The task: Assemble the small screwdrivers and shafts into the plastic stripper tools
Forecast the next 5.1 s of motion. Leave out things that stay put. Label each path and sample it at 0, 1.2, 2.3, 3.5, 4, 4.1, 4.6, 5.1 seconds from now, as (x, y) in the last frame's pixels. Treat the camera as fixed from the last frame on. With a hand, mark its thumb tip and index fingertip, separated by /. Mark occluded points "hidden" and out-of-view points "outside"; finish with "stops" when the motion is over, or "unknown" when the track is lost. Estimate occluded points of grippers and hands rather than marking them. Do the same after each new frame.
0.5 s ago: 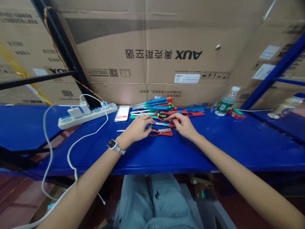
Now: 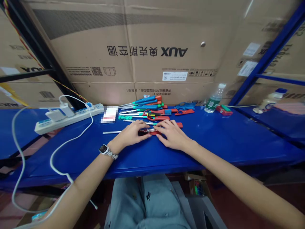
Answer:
red plastic tool with long metal shaft: (138, 132) (137, 134) (133, 131) (131, 132) (136, 132) stops
red plastic tool with loop handle: (181, 113) (181, 113) (181, 113) (181, 113) (181, 113) (181, 113) (179, 114) (165, 115)
left hand: (149, 134)/(150, 129) (146, 136)/(148, 135) (129, 132)/(135, 131) (129, 135)/(134, 130) (155, 124)/(158, 124) (163, 121)/(165, 121) (177, 117)/(179, 114) (165, 114)/(167, 110)
right hand: (158, 134)/(153, 129) (153, 138)/(153, 132) (136, 133)/(136, 131) (137, 131)/(134, 128) (176, 119)/(170, 118) (182, 116)/(177, 115) (183, 116)/(179, 115) (168, 120)/(164, 111)

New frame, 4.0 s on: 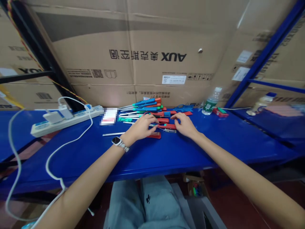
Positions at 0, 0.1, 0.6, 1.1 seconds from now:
red plastic tool with loop handle: (182, 114) (181, 114) (179, 116) (167, 116)
left hand: (156, 126)/(159, 125) (164, 123)/(166, 123) (177, 118)/(179, 116) (166, 116)/(168, 112)
right hand: (175, 120)/(170, 120) (181, 118)/(176, 117) (182, 118)/(178, 117) (169, 121)/(165, 113)

